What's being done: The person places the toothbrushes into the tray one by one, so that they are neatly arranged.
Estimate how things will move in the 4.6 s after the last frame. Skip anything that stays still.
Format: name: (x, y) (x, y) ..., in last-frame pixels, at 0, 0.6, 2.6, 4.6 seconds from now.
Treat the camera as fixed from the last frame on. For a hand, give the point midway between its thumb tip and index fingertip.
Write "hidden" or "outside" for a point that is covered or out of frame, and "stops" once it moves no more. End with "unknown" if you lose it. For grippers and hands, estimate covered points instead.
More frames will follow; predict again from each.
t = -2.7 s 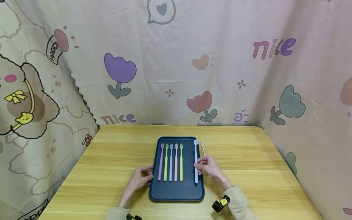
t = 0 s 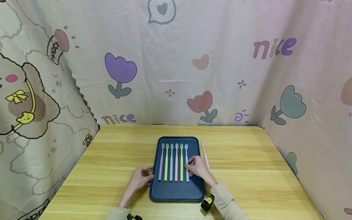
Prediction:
right hand: (183, 166) (184, 166) (183, 168) (202, 162)

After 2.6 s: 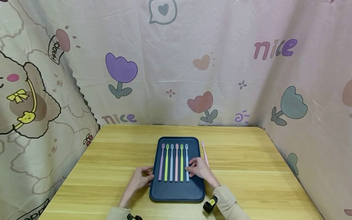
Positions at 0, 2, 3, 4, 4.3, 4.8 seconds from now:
right hand: (184, 168) (203, 162) (204, 163) (205, 162) (202, 163) (197, 164)

